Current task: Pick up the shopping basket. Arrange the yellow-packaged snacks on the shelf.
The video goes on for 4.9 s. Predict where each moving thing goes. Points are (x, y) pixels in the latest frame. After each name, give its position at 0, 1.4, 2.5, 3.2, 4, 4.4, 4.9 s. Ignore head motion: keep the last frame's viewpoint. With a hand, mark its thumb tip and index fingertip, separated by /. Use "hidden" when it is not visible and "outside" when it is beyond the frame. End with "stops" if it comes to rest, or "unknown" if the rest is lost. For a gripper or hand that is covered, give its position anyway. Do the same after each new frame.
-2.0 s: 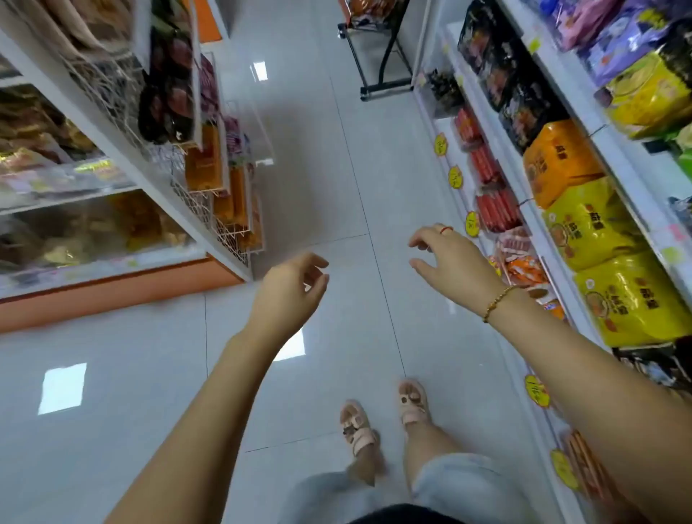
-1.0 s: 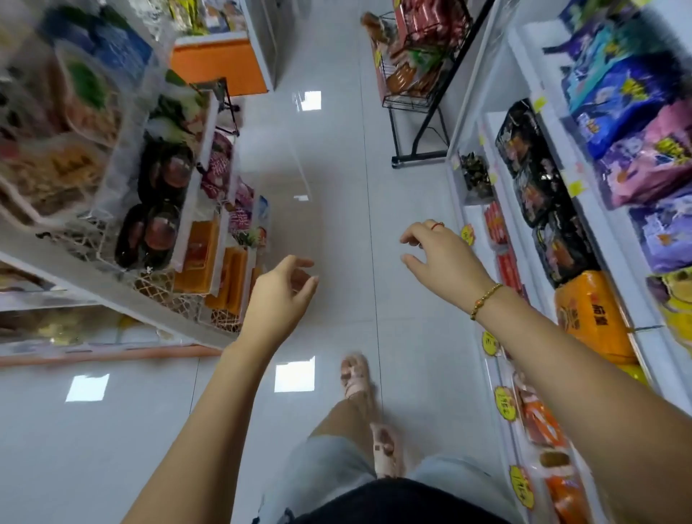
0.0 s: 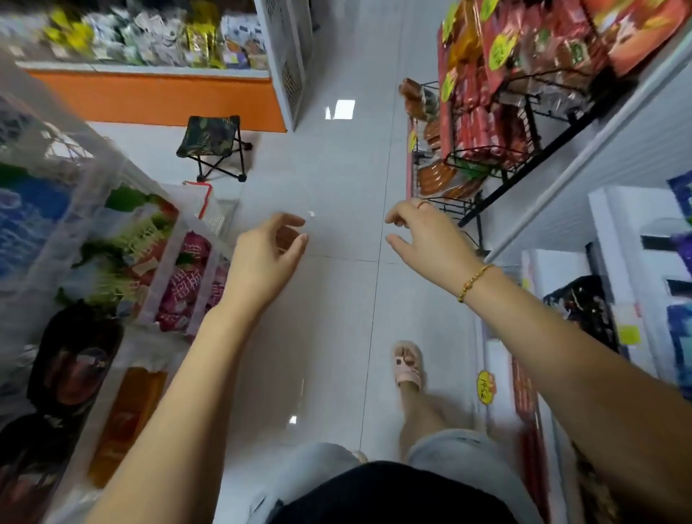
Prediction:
left hand: (303, 233)/(302, 223) (228, 7)/(228, 8) (120, 32)/(118, 36) (60, 59)/(55, 62) (51, 120)/(50, 128) (101, 186)/(99, 194) (120, 209)/(117, 217)
right hand: (391, 233)/(388, 220) (266, 5)/(263, 3) (124, 9)/(118, 15) (31, 40)/(26, 48) (11, 119)/(9, 127) (60, 180)/(60, 190) (84, 202)/(77, 210)

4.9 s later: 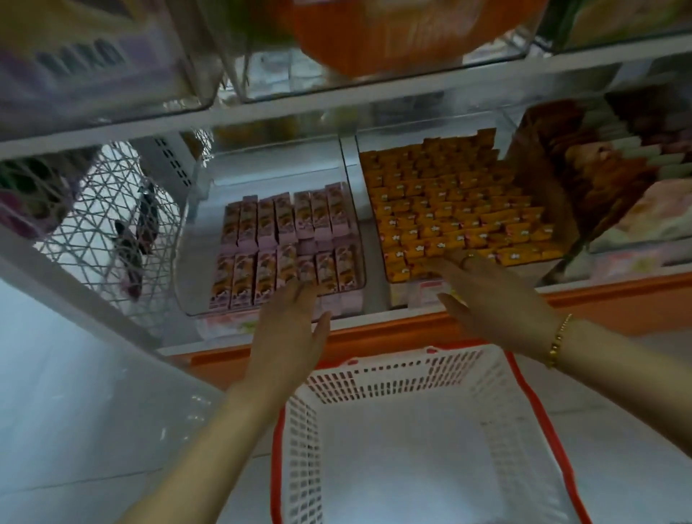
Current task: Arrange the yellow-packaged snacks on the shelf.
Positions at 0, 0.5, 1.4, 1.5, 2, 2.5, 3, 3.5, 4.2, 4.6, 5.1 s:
yellow snack packet: hidden hidden hidden (401, 276) (403, 270) (463, 257) (523, 346) (468, 340) (446, 310) (438, 283) (419, 236)
left hand: (328, 310)/(322, 287) (326, 323)/(325, 281) (391, 284)/(367, 301) (390, 282)/(366, 288) (402, 277)/(356, 226) (460, 294)/(434, 263) (474, 400)/(482, 400) (446, 371)/(468, 390) (393, 319)/(429, 329) (442, 314)/(421, 285) (390, 296)/(390, 283)
right hand: (433, 291)/(415, 258) (440, 310)/(425, 268) (429, 286)/(433, 285) (426, 274)/(420, 268) (405, 253)/(397, 250) (504, 203)/(495, 210) (523, 295)/(487, 279) (477, 279)/(452, 285) (472, 306)/(441, 278) (455, 247)/(435, 245) (420, 221)/(420, 190)

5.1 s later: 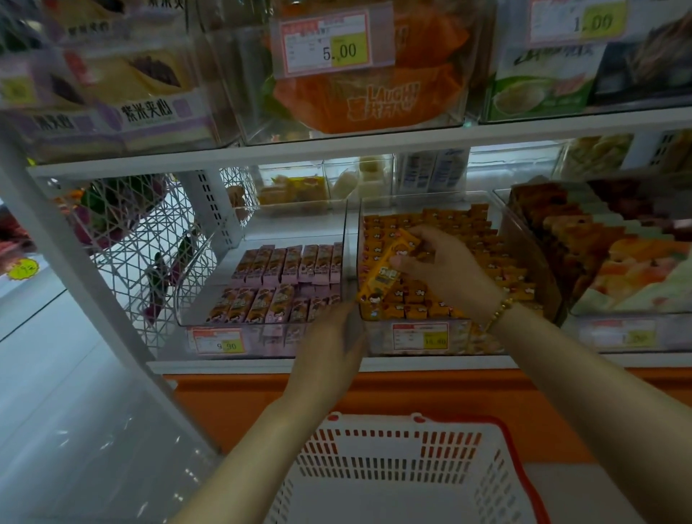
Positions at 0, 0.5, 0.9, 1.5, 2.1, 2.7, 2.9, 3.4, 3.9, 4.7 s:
yellow snack packet: (386, 270) (389, 272) (399, 259) (371, 304) (372, 304) hidden hidden hidden hidden hidden
yellow snack packet: hidden hidden hidden hidden (397, 308) (398, 266) (393, 288) (396, 294) (394, 308) (404, 289)
left hand: (358, 330)/(361, 318) (349, 318)/(347, 286) (345, 321)/(339, 287) (347, 324)/(342, 288) (382, 342)/(383, 297) (396, 322)/(394, 321) (393, 332)/(394, 351) (384, 338)/(400, 362) (369, 336)/(382, 357) (403, 323)/(386, 305)
right hand: (389, 258)/(396, 236) (391, 261)/(397, 248) (399, 249)/(406, 228) (370, 301)/(364, 287) (391, 292)/(399, 300) (430, 212)/(429, 225) (418, 241)/(419, 253) (412, 236)/(412, 251) (398, 265)/(404, 289) (417, 248)/(405, 252)

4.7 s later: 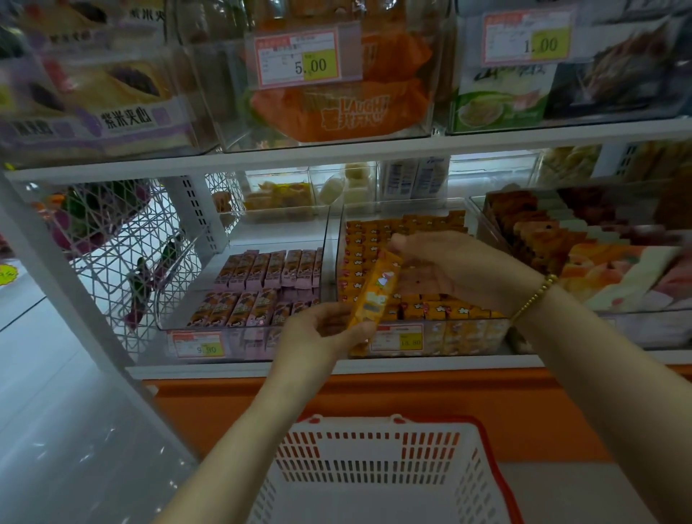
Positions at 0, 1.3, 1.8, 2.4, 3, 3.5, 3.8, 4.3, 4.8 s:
yellow snack packet: (377, 291) (372, 306) (371, 301) hidden hidden hidden hidden hidden hidden
yellow snack packet: hidden hidden (392, 307) (397, 276) (390, 294) (395, 288) (392, 278) (383, 279) (398, 275)
left hand: (375, 322)/(361, 306) (349, 299)/(349, 292) (365, 335)/(372, 305) (387, 328)/(376, 286) (370, 340)/(375, 347) (358, 327)/(377, 338) (347, 304)/(384, 315) (387, 306)/(376, 287) (373, 305)/(377, 296)
right hand: (390, 251)/(379, 255) (369, 296)/(359, 283) (394, 304)/(386, 300) (404, 244)/(404, 244) (410, 247)/(409, 258) (420, 221)/(408, 250) (412, 259)/(392, 254) (409, 239)/(394, 241) (401, 260)/(395, 237)

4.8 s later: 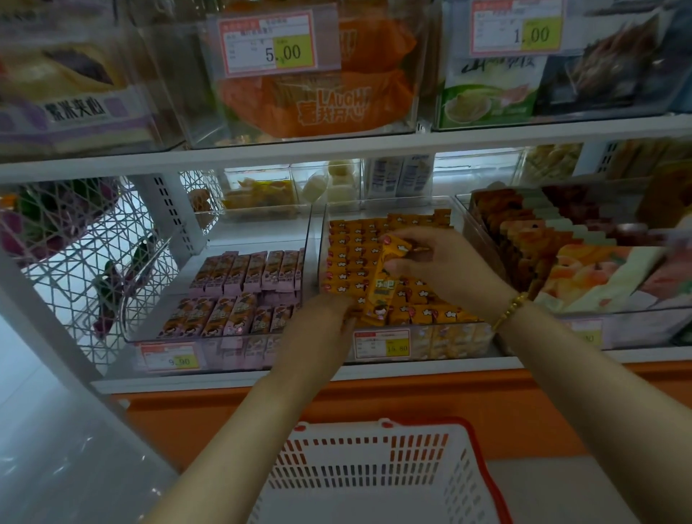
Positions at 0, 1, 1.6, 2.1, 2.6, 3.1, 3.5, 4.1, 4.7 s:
yellow snack packet: (383, 281) (378, 305) (376, 305) hidden hidden hidden hidden hidden hidden
yellow snack packet: (399, 314) hidden (399, 312) (403, 296) (407, 273) (397, 278) (393, 286) (401, 281) (410, 264)
left hand: (357, 312)/(362, 302) (345, 311)/(347, 312) (379, 329)/(383, 294) (382, 331)/(385, 292) (381, 311)/(387, 321) (356, 312)/(371, 327) (365, 296)/(410, 317) (388, 308)/(380, 264) (384, 316)/(390, 304)
right hand: (386, 264)/(379, 240) (372, 305)/(360, 280) (397, 313)/(393, 301) (405, 274)/(406, 274) (433, 225)/(436, 233) (419, 229)/(411, 244) (422, 279)/(396, 257) (404, 238)/(398, 265) (411, 254)/(408, 230)

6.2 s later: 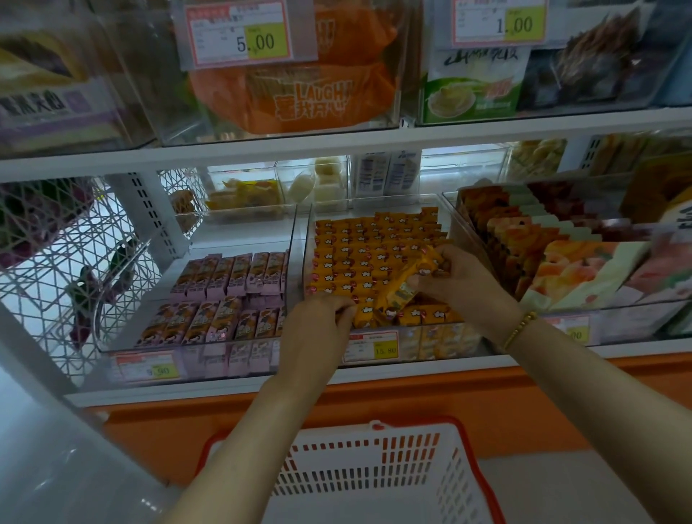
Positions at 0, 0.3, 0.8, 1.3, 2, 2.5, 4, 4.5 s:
yellow snack packet: (405, 284) (394, 295) (388, 315) hidden hidden hidden hidden hidden
yellow snack packet: (410, 317) (410, 315) (410, 312) (410, 309) (421, 245) (412, 286) (399, 285) (418, 276)
left hand: (352, 302)/(357, 300) (355, 304)/(358, 302) (356, 303)/(358, 297) (389, 341)/(388, 314) (405, 318)/(404, 289) (378, 331)/(383, 340) (410, 314)/(380, 288) (386, 310)/(386, 292)
right hand: (407, 281)/(413, 266) (389, 301)/(383, 272) (386, 308)/(379, 312) (404, 301)/(408, 297) (442, 203)/(444, 207) (437, 244)/(430, 258) (399, 266)/(405, 259) (418, 259)/(418, 247)

